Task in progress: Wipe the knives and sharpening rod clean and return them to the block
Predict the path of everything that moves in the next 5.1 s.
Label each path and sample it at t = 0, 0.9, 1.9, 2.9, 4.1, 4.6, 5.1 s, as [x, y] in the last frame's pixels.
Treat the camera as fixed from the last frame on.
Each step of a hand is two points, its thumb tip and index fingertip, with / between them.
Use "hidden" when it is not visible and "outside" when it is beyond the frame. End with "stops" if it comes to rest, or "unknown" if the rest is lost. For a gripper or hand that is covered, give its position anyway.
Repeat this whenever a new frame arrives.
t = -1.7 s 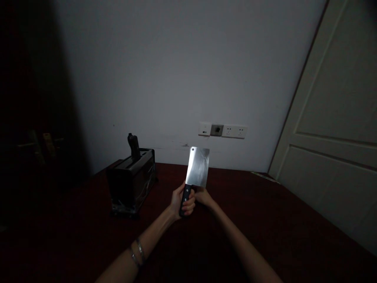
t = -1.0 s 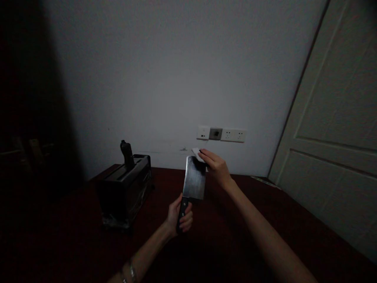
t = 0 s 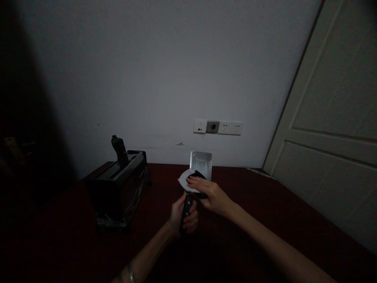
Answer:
steel cleaver with black handle: [196, 184] [199, 191] [198, 186] [194, 181] [204, 191] [206, 193] [206, 194]
black and white wiping cloth: [192, 182] [197, 163] [209, 156] [205, 183] [209, 162] [207, 163] [205, 167]
left hand: [188, 192]/[191, 213] [190, 195]/[194, 216] [189, 193]/[192, 214] [186, 190]/[188, 212] [194, 196]/[196, 220] [195, 197]/[198, 221] [196, 199]/[199, 222]
right hand: [198, 191]/[187, 183] [195, 172]/[189, 164] [206, 164]/[202, 157] [209, 193]/[199, 184] [211, 175]/[201, 167] [210, 176]/[200, 169] [207, 179]/[199, 170]

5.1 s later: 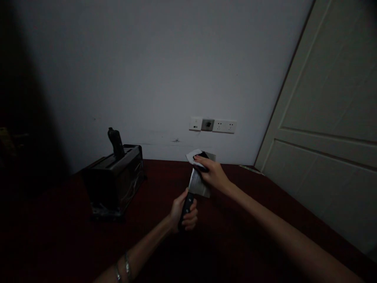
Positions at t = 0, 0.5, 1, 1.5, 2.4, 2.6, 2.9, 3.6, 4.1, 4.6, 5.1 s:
steel cleaver with black handle: [198, 185] [188, 178] [190, 177] [192, 178] [195, 180] [195, 181] [192, 177] [192, 176] [191, 175] [194, 176] [197, 183]
black and white wiping cloth: [198, 160] [188, 166] [187, 170] [187, 166] [194, 154] [196, 155] [193, 171] [203, 161] [197, 179] [198, 183] [196, 150]
left hand: [188, 189]/[190, 209] [182, 184]/[184, 202] [183, 185]/[185, 203] [184, 185]/[187, 205] [186, 186]/[190, 206] [186, 186]/[190, 206] [183, 184]/[186, 203] [183, 183]/[184, 202] [183, 183]/[184, 203] [185, 184]/[186, 205] [187, 189]/[191, 210]
right hand: [200, 171]/[192, 163] [188, 173]/[182, 165] [190, 179]/[182, 171] [192, 177]/[181, 168] [197, 164]/[188, 156] [196, 166]/[190, 158] [198, 181]/[188, 171] [207, 174]/[198, 165] [205, 193]/[191, 186] [212, 197]/[194, 190] [199, 159]/[190, 152]

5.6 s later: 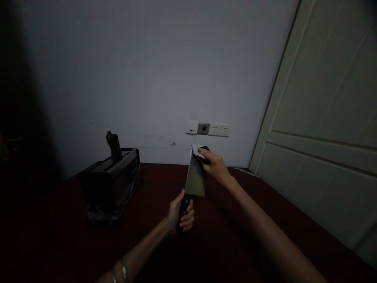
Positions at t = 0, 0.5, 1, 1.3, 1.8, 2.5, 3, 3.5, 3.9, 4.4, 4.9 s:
steel cleaver with black handle: [194, 185] [195, 184] [188, 178] [189, 178] [187, 177] [190, 177] [192, 178] [189, 174] [193, 177] stops
black and white wiping cloth: [201, 154] [205, 156] [194, 178] [193, 174] [189, 170] [185, 177] [185, 178] [189, 175] [190, 179] stops
left hand: [185, 190]/[188, 211] [184, 189]/[187, 210] [180, 186]/[183, 205] [180, 186]/[183, 204] [179, 184]/[182, 201] [180, 186]/[185, 203] [181, 187]/[185, 204] [181, 186]/[185, 200] [182, 188]/[185, 205] [184, 188]/[187, 205] [185, 188]/[188, 206]
right hand: [203, 162]/[195, 153] [208, 167]/[200, 158] [199, 191]/[190, 183] [196, 187]/[187, 176] [189, 177]/[183, 172] [185, 186]/[184, 186] [185, 186]/[184, 188] [187, 185]/[186, 187] [189, 190]/[189, 191] stops

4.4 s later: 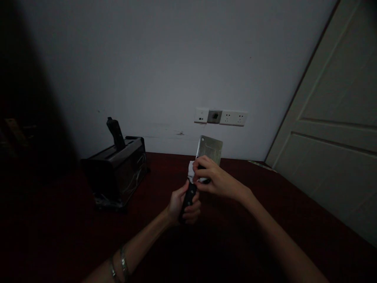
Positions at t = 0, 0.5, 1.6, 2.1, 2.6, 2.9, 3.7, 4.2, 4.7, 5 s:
steel cleaver with black handle: [203, 170] [204, 170] [194, 167] [188, 166] [192, 171] [193, 174] [192, 175] [189, 172] [189, 168] [193, 169]
black and white wiping cloth: [196, 171] [198, 171] [217, 157] [220, 155] [220, 153] [198, 163] [196, 167] [195, 176] [193, 175] [200, 178]
left hand: [189, 181]/[192, 201] [191, 182]/[194, 202] [188, 179]/[194, 189] [195, 185]/[190, 188] [202, 190]/[195, 192] [203, 193]/[197, 195] [202, 193]/[197, 195] [198, 190]/[196, 194] [197, 188]/[195, 191] [201, 191]/[198, 194]
right hand: [196, 185]/[197, 186] [198, 185]/[199, 187] [221, 147]/[220, 147] [228, 146]/[228, 145] [227, 146]/[226, 145] [202, 167]/[197, 161] [197, 175]/[194, 175] [194, 181]/[189, 180] [192, 181]/[188, 179] [197, 184]/[194, 187]

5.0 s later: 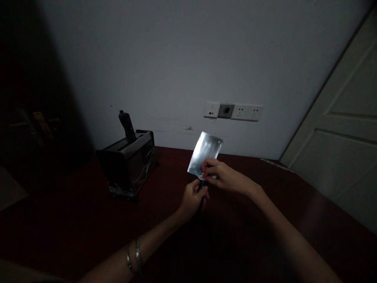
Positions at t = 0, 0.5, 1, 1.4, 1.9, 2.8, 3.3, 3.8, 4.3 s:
steel cleaver with black handle: [202, 164] [202, 164] [203, 163] [194, 155] [193, 156] [198, 151] [201, 153] [194, 149] [172, 117]
black and white wiping cloth: [209, 173] [214, 173] [211, 173] [231, 172] [218, 191] [228, 207] stops
left hand: [210, 186]/[206, 189] [209, 185]/[207, 188] [209, 184]/[207, 188] [200, 174]/[198, 179] [200, 174]/[198, 178] [208, 161]/[207, 167] [203, 163]/[204, 172] [210, 177]/[224, 182] [179, 109]/[186, 103]
right hand: [206, 178]/[203, 182] [210, 180]/[208, 183] [210, 180]/[208, 183] [229, 171]/[228, 175] [216, 191]/[216, 193] [198, 178]/[196, 178] [206, 172]/[203, 177] [213, 178]/[206, 188] [221, 162]/[207, 188]

